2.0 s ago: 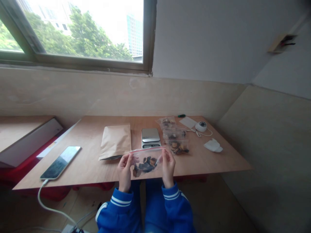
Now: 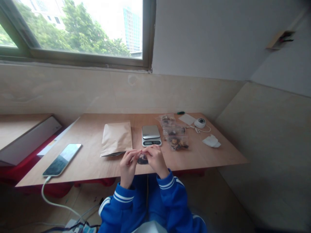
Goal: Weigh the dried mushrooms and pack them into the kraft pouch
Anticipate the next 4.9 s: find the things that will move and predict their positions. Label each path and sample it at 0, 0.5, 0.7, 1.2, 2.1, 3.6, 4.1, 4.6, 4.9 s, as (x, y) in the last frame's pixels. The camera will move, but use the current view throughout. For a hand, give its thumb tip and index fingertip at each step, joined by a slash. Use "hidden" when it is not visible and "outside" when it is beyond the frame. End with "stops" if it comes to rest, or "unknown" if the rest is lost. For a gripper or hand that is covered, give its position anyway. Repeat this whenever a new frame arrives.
clear zip bag with red seal: (143, 159) (142, 159) (143, 159) (142, 159) (144, 161) (174, 147) stops
kraft paper pouch with red label: (117, 139) (117, 139) (117, 139) (117, 139) (117, 139) (117, 139) (117, 139) (119, 134) (121, 132)
left hand: (139, 156)/(141, 153) (136, 154)/(137, 152) (139, 154)/(139, 151) (137, 153)/(136, 153) (134, 153)/(135, 153) (132, 161)/(135, 164) (112, 156)/(110, 147) (111, 147)/(110, 145) (112, 130)/(110, 130)
right hand: (144, 150)/(141, 154) (143, 151)/(142, 154) (144, 151)/(142, 153) (147, 151)/(144, 155) (153, 153)/(149, 155) (174, 143)/(180, 138) (176, 145)/(180, 140) stops

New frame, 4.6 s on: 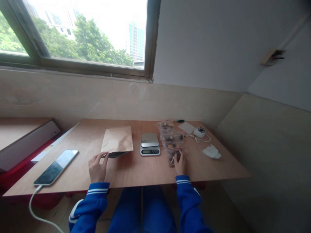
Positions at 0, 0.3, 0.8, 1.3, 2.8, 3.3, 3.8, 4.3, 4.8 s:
clear zip bag with red seal: (174, 157) (174, 157) (174, 157) (175, 157) (131, 170) (132, 166) (134, 165) (141, 163) (130, 157)
kraft paper pouch with red label: (118, 142) (119, 140) (120, 136) (125, 133) stops
left hand: (108, 154)/(108, 153) (110, 137)/(108, 137) (108, 129)/(95, 125) (121, 140)/(118, 137) (132, 165)/(131, 169) (135, 165)/(137, 168) (137, 169)/(137, 176) (141, 173)/(140, 161) (140, 162)/(137, 155)
right hand: (176, 154)/(179, 150) (176, 155)/(179, 150) (176, 154)/(179, 150) (176, 154)/(179, 150) (133, 166)/(130, 167) (136, 165)/(133, 168) (143, 160)/(141, 160) (148, 149)/(145, 150) (137, 156)/(132, 157)

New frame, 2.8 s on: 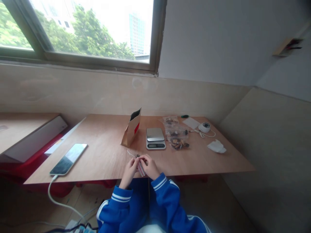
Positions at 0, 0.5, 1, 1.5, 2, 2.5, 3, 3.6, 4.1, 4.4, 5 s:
clear zip bag with red seal: (139, 162) (140, 159) (142, 158) (148, 156) (138, 151) (138, 150) (140, 154) (137, 149) stops
handful of dried mushrooms: hidden hidden hidden hidden hidden hidden hidden (145, 144) (147, 133) (142, 114) (135, 114)
left hand: (141, 158)/(139, 162) (144, 158)/(145, 161) (146, 162)/(146, 168) (149, 166)/(147, 155) (147, 155)/(144, 149) (146, 156)/(145, 150) (145, 157)/(144, 151) (141, 153)/(138, 145) (140, 153)/(134, 144) stops
right hand: (141, 159)/(138, 159) (144, 158)/(142, 161) (151, 153)/(148, 154) (156, 143)/(152, 144) (145, 150)/(140, 150) (142, 150)/(136, 146) unknown

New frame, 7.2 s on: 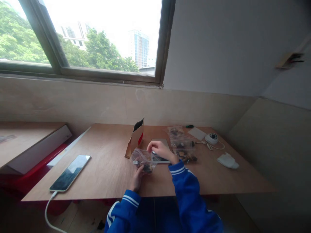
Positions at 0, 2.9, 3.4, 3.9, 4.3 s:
right hand: (152, 148)/(148, 150) (144, 126)/(145, 122) (140, 123)/(143, 121) (139, 124)/(141, 122) (140, 126)/(141, 128)

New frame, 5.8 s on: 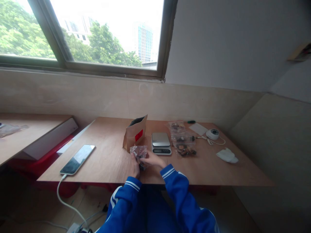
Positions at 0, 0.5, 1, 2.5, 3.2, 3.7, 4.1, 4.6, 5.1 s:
dark dried mushroom piece: hidden hidden hidden hidden (146, 157) (146, 143) (141, 119) hidden hidden
right hand: (139, 160)/(138, 154) (139, 162)/(137, 155) (140, 161)/(141, 156) (145, 124)/(139, 120) (143, 163)/(142, 157) (147, 145)/(147, 143) (141, 120)/(138, 119) (149, 151)/(145, 153) (147, 157)/(146, 156)

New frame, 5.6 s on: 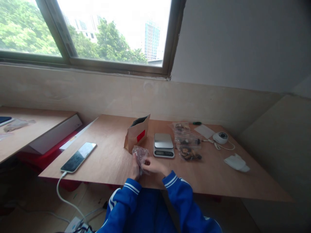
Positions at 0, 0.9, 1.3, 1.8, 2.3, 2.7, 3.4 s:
clear zip bag with red seal: (140, 159) (145, 163) (144, 164) (141, 167) (114, 161) (109, 164) (111, 153)
left hand: (135, 152)/(145, 151) (141, 168)/(141, 160) (140, 167)/(139, 159) (133, 169)/(135, 161) (101, 161)/(100, 155) (121, 162)/(123, 154) (123, 149)/(123, 143)
right hand: (141, 166)/(140, 167) (149, 161)/(143, 164) (144, 166)/(143, 160) (150, 161)/(147, 158) (142, 117)/(141, 116) (141, 121)/(138, 117) (135, 120)/(137, 120)

